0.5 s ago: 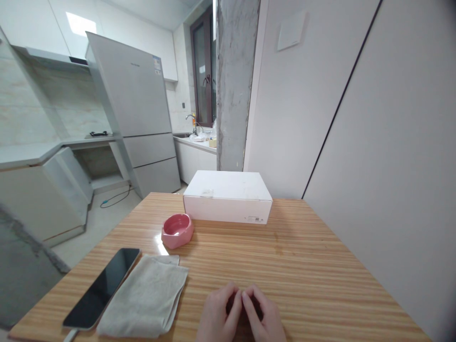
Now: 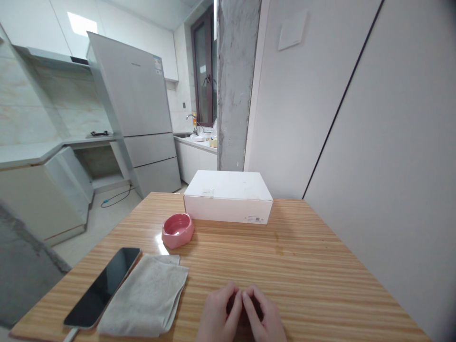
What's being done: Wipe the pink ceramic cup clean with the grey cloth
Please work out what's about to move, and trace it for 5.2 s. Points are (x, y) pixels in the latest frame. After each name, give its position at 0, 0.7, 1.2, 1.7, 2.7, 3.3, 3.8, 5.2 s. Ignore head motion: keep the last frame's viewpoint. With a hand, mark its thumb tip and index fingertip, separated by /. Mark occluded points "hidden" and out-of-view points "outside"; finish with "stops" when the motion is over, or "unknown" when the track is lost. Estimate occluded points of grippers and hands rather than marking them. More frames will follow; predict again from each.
pink ceramic cup: (177, 230) (177, 230) (177, 230) (177, 230) (177, 230) (179, 230) (212, 227) (228, 233)
left hand: (241, 293)/(242, 310) (242, 292)/(242, 311) (242, 292)/(242, 312) (241, 293)/(242, 311) (242, 294)/(246, 307) (185, 230)/(171, 214) (218, 233)/(211, 213) unknown

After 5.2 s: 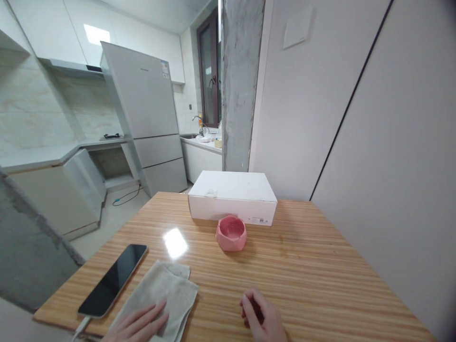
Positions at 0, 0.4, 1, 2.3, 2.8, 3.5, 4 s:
pink ceramic cup: (232, 234) (232, 234) (232, 234) (232, 234) (234, 232) (241, 259) (236, 262)
grey cloth: hidden (189, 290) (235, 290) (268, 282) (276, 232) (246, 226) (237, 230)
right hand: (242, 296)/(242, 314) (231, 293)/(213, 296) (237, 279)/(228, 284) (277, 267)/(265, 264) (281, 229)/(281, 226) (254, 259)/(253, 248) (238, 264)/(228, 254)

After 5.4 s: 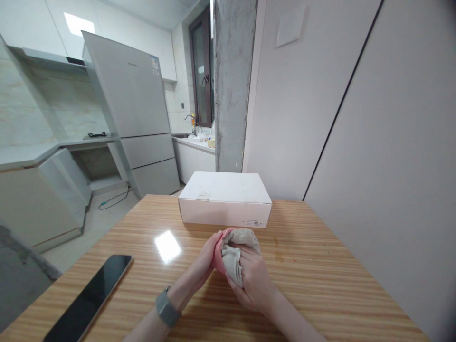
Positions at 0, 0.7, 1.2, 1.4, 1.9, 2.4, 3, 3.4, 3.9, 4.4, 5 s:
pink ceramic cup: (227, 254) (235, 248) (225, 263) (230, 254) (228, 259) (227, 262) (225, 260) (227, 252) (215, 263) (227, 245) (225, 256)
grey cloth: (239, 253) (249, 240) (234, 260) (239, 249) (238, 253) (235, 258) (233, 250) (236, 245) (223, 264) (234, 248) (233, 254)
left hand: (221, 230)/(236, 234) (229, 238)/(243, 233) (225, 234)/(234, 243) (225, 235)/(235, 237) (228, 231)/(242, 236) (228, 239)/(234, 246) (223, 228)/(240, 239) (225, 232)/(236, 232) (223, 231)/(233, 249) (220, 232)/(230, 235) (223, 232)/(234, 241)
right hand: (226, 276)/(215, 262) (240, 254)/(235, 254) (228, 278)/(222, 274) (232, 262)/(225, 260) (230, 273)/(228, 270) (229, 274)/(223, 271) (227, 268)/(223, 265) (231, 256)/(225, 258) (216, 288)/(214, 277) (227, 264)/(222, 256) (227, 269)/(225, 267)

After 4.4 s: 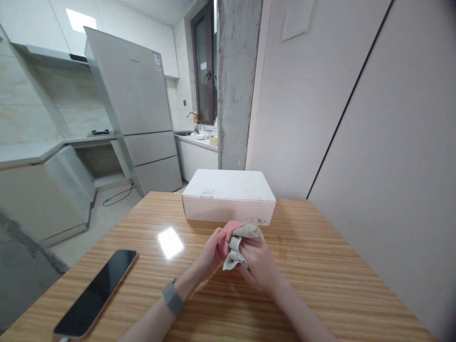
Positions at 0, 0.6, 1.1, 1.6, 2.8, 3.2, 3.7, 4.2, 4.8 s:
pink ceramic cup: (232, 242) (230, 254) (224, 258) (234, 243) (231, 250) (229, 260) (233, 247) (229, 251) (220, 260)
grey cloth: (239, 245) (238, 252) (231, 263) (240, 250) (245, 251) (237, 258) (243, 248) (237, 254) (231, 267)
left hand: (225, 229)/(235, 233) (228, 230)/(238, 239) (227, 228)/(239, 245) (231, 231)/(245, 235) (230, 232)/(246, 240) (230, 230)/(244, 242) (228, 226)/(246, 234) (228, 228)/(239, 235) (225, 226)/(239, 245)
right hand: (233, 261)/(227, 253) (232, 266)/(230, 264) (225, 284)/(222, 269) (234, 267)/(227, 252) (238, 267)/(233, 263) (232, 273)/(229, 272) (236, 259)/(231, 256) (230, 268)/(225, 260) (226, 286)/(220, 273)

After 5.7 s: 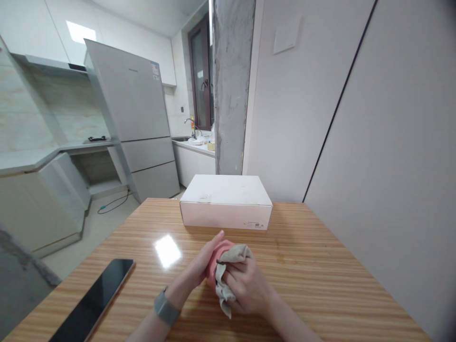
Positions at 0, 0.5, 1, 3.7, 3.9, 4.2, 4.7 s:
pink ceramic cup: (220, 264) (231, 251) (230, 246) (244, 263) (242, 259) (235, 248) (246, 265)
grey cloth: (228, 274) (244, 255) (259, 232) (253, 237) stops
left hand: (224, 232)/(232, 250) (235, 241)/(238, 235) (216, 228)/(227, 229) (229, 242)/(245, 256) (227, 241)/(240, 247) (227, 245)/(231, 243) (230, 245)/(244, 254)
right hand: (220, 293)/(215, 276) (236, 264)/(230, 262) (266, 230)/(257, 223) (254, 230)/(250, 241) (254, 228)/(247, 232) (251, 237)/(245, 234) (253, 231)/(248, 236)

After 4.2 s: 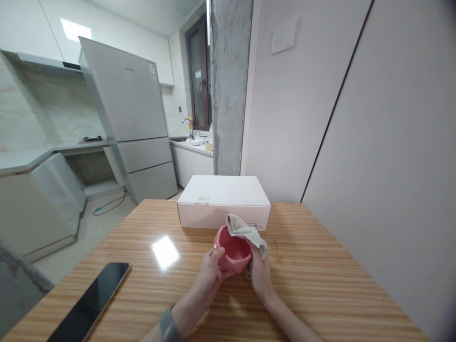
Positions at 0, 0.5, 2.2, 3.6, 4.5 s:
pink ceramic cup: (233, 250) (244, 267) (238, 250) (243, 272) (243, 268)
left hand: (225, 247)/(230, 245) (229, 247)/(242, 256) (228, 248)/(230, 244) (226, 246)/(242, 256) (229, 249)/(241, 255)

